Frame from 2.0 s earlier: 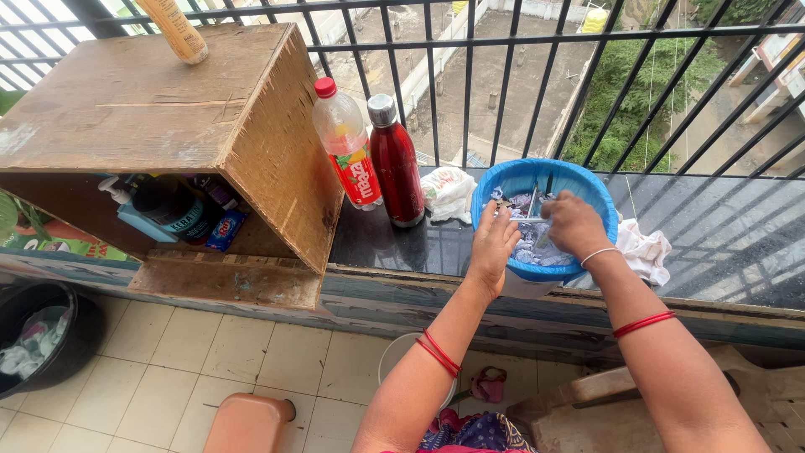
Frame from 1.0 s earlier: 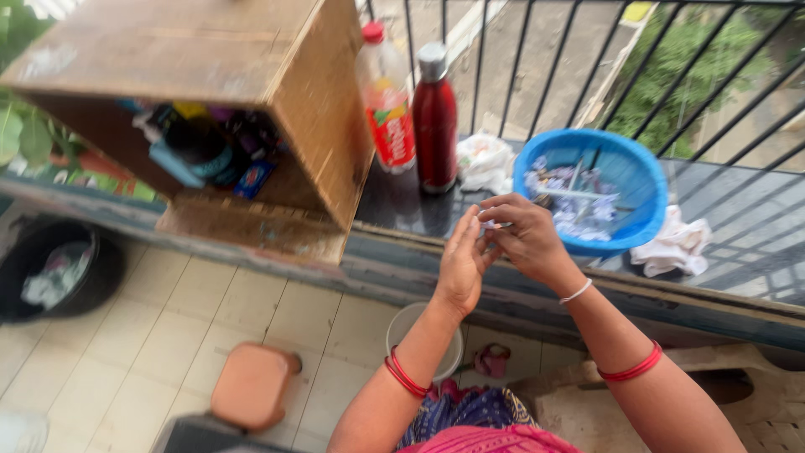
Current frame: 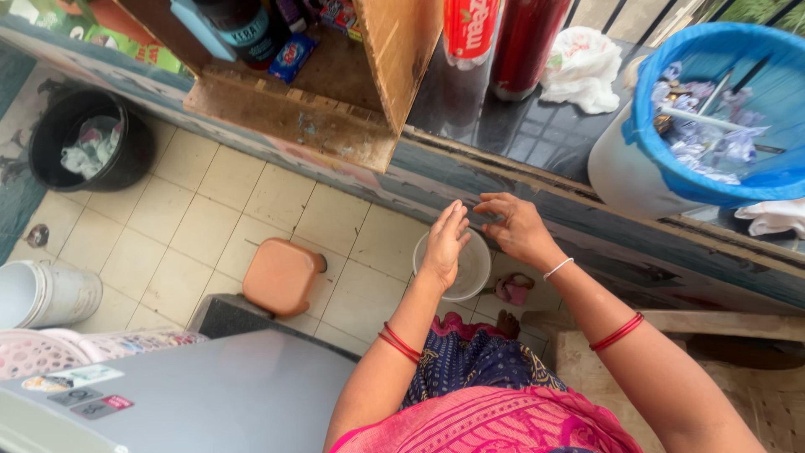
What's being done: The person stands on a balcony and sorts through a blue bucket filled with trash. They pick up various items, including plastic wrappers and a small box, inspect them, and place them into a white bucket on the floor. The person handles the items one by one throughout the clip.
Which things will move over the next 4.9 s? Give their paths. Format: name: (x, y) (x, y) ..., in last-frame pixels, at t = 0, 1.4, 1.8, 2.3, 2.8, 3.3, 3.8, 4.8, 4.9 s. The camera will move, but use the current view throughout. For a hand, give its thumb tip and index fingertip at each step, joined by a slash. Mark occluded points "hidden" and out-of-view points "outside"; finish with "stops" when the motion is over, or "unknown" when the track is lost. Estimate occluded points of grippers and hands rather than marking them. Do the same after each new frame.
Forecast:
bucket with blue liner: (711, 122) (711, 122) (711, 122) (711, 122) (711, 122) (711, 122) (711, 122) (748, 122) (748, 122)
small white plastic stick: hidden hidden hidden (722, 78) (743, 74) (533, 203) hidden hidden hidden
left hand: (455, 210)/(459, 202) (667, 100)/(641, 87) (666, 90)/(640, 80) (684, 94)/(671, 83) (684, 140)/(697, 92) (499, 218)/(513, 190) (478, 224)/(482, 211) (632, 172)/(626, 155) (635, 169)/(623, 155)
right hand: (486, 229)/(475, 209) (684, 112)/(679, 100) (673, 119)/(659, 105) (743, 86)/(746, 75) (744, 138)/(766, 119) (537, 211)/(539, 200) (515, 230)/(517, 214) (677, 185)/(699, 162) (675, 186)/(695, 164)

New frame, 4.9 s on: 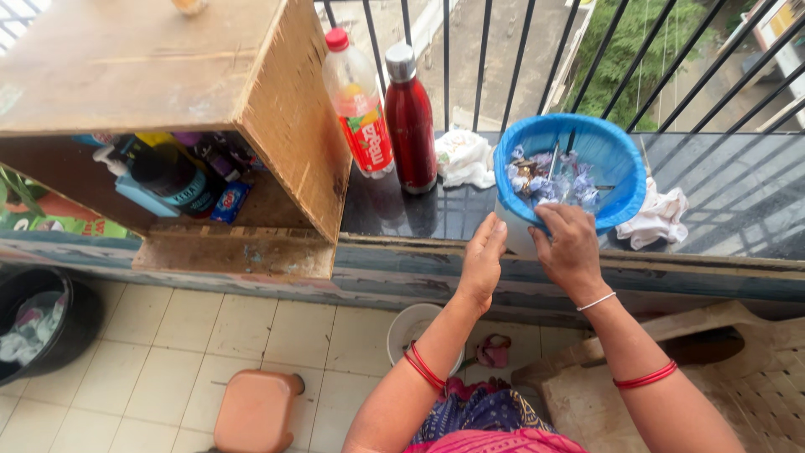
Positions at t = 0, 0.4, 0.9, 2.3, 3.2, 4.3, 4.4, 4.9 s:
bucket with blue liner: (570, 176) (561, 175) (545, 183) (552, 189) stops
gold foil wrapper: (525, 167) (525, 167) (525, 167) (522, 157) (533, 144) (413, 287) (414, 301) (416, 345)
left hand: (500, 224)/(497, 216) (500, 216)/(506, 201) (473, 200)/(471, 187) (521, 172)/(509, 142) (524, 171)/(510, 138) (412, 306)/(399, 276) (414, 321)/(396, 291) (415, 304)/(397, 281)
right hand: (531, 229)/(536, 212) (531, 225)/(530, 213) (497, 223)/(498, 212) (528, 163)/(528, 164) (552, 142)/(543, 133) (435, 282)/(425, 269) (434, 292)/(426, 280) (437, 284)/(431, 275)

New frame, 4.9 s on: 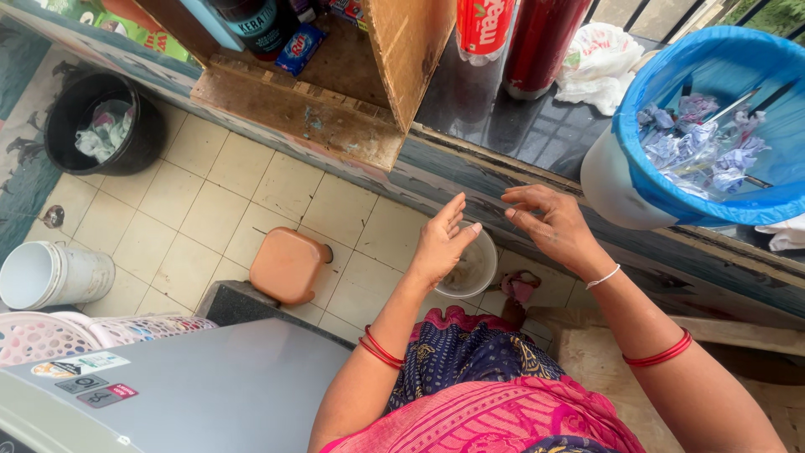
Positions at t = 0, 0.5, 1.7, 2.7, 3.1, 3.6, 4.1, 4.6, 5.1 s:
crumpled white paper ball: hidden hidden hidden hidden hidden hidden hidden (731, 101) (546, 183)
left hand: (477, 228)/(460, 194) (527, 204)/(514, 167) (704, 118)/(709, 81) (687, 110)/(690, 77) (694, 114)/(698, 84) (681, 97)/(677, 70) (691, 101)/(684, 72) (693, 126)/(691, 91) (529, 195)/(536, 163)
right hand: (510, 214)/(506, 200) (534, 204)/(526, 186) (717, 120)/(711, 100) (697, 130)/(687, 114) (711, 109)/(715, 92) (646, 147)/(654, 116) (689, 124)/(686, 122) (706, 104)/(703, 94) (556, 196)/(548, 172)

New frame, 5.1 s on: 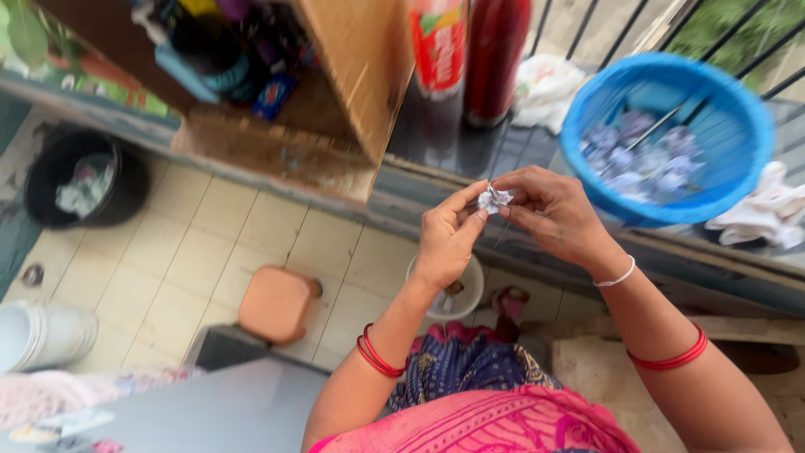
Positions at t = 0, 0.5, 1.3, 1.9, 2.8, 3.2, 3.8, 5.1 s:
crumpled white paper ball: (493, 200) (461, 242) (451, 279) (445, 304) stops
crumpled pinkish paper ball: (636, 126) (636, 126) (636, 126) (636, 126) hidden hidden hidden (594, 129)
left hand: (484, 212)/(487, 183) (447, 245)/(442, 219) (484, 207)/(483, 184) (548, 174)/(552, 145) (647, 122)/(635, 96) (639, 113)/(626, 91) (642, 112)/(631, 92) (580, 137)/(584, 111)
right hand: (505, 211)/(496, 190) (474, 229)/(466, 209) (493, 210)/(488, 192) (558, 170)/(555, 146) (657, 111)/(662, 91) (642, 117)/(640, 106) (625, 125)/(627, 119) (600, 146)/(601, 118)

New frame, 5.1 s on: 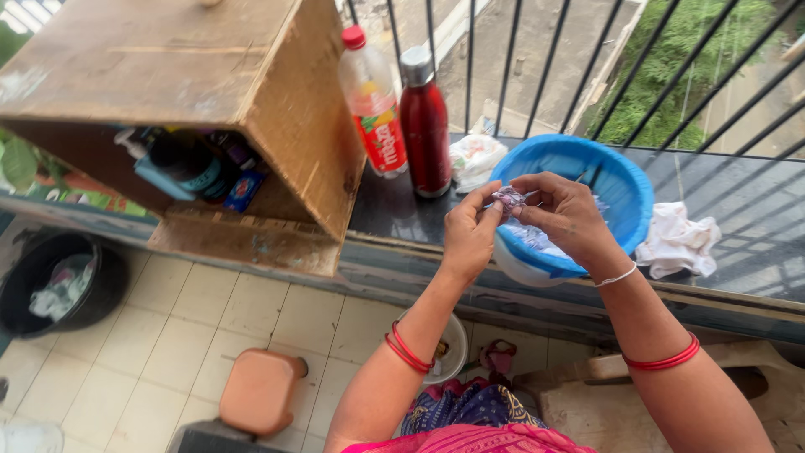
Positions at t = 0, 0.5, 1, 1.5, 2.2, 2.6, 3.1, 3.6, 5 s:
crumpled pinkish paper ball: (508, 198) (436, 262) (415, 330) hidden hidden hidden hidden hidden hidden
thin clear plastic piece: hidden hidden hidden hidden hidden hidden hidden (540, 187) (411, 263)
left hand: (498, 205)/(500, 184) (429, 266)/(429, 247) (408, 298)/(401, 278) (422, 283)/(418, 261) (522, 210)/(517, 184) (531, 194)/(527, 172) (525, 185)/(520, 166) (526, 187)/(528, 172) (397, 271)/(406, 253)
right hand: (515, 210)/(513, 188) (443, 272)/(439, 255) (428, 290)/(425, 266) (434, 285)/(430, 261) (528, 194)/(526, 177) (543, 201)/(539, 192) (525, 210)/(522, 206) (541, 186)/(540, 180) (415, 260)/(414, 254)

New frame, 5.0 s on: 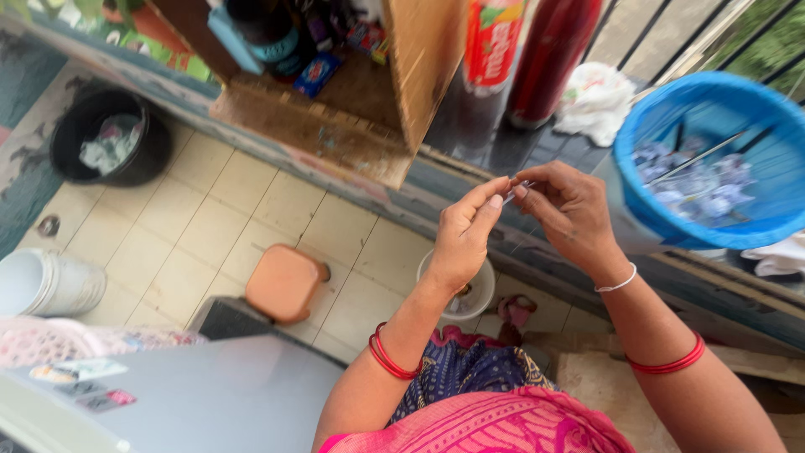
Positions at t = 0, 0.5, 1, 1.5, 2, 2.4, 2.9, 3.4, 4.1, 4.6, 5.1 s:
crumpled blue-white paper scrap: hidden hidden hidden hidden hidden hidden hidden hidden (739, 164) (622, 175) (508, 222)
left hand: (495, 198)/(506, 180) (464, 215)/(471, 199) (484, 204)/(493, 188) (533, 194)/(541, 176) (701, 166)/(712, 139) (738, 171)/(733, 147) (727, 165)/(724, 139) (717, 165)/(715, 142) (715, 158)/(715, 137) (601, 181)/(616, 164) (493, 228)/(502, 213)
right hand: (520, 189)/(520, 183) (494, 216)/(495, 206) (509, 207)/(510, 199) (551, 195)/(553, 184) (711, 155)/(717, 140) (753, 168)/(753, 152) (742, 181)/(726, 163) (715, 171)/(707, 166) (745, 158)/(746, 158) (627, 180)/(625, 170) (516, 228)/(513, 217)

